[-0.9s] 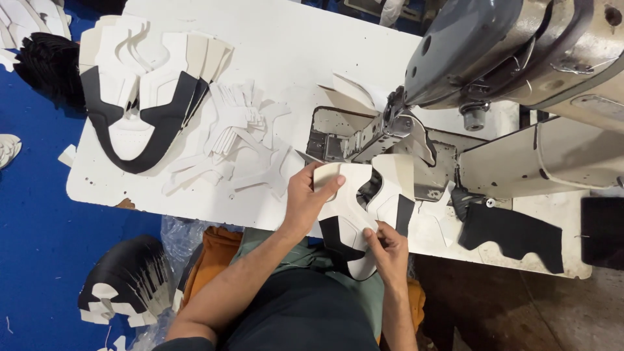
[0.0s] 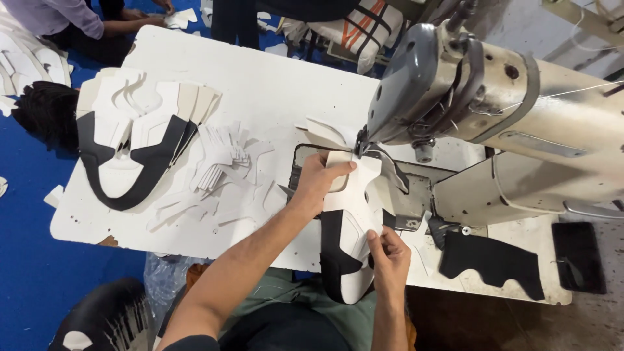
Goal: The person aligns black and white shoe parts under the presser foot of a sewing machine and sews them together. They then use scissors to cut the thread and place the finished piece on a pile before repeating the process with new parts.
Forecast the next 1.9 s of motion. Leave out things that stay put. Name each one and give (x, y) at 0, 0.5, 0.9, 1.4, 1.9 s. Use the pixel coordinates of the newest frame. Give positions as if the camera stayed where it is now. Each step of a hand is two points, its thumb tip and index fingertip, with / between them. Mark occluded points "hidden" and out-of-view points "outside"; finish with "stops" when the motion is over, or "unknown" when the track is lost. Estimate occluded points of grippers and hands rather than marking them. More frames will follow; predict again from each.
black and white shoe upper: (353, 224) (359, 218) (359, 213) (357, 199) (350, 191)
left hand: (352, 167)/(352, 162) (350, 184)/(347, 171) (347, 170)/(351, 164) (355, 149)/(349, 145) (367, 170)/(351, 144)
right hand: (370, 232)/(367, 228) (375, 222)/(371, 222) (377, 209)/(373, 208) (378, 194)/(373, 197) (368, 187)/(359, 194)

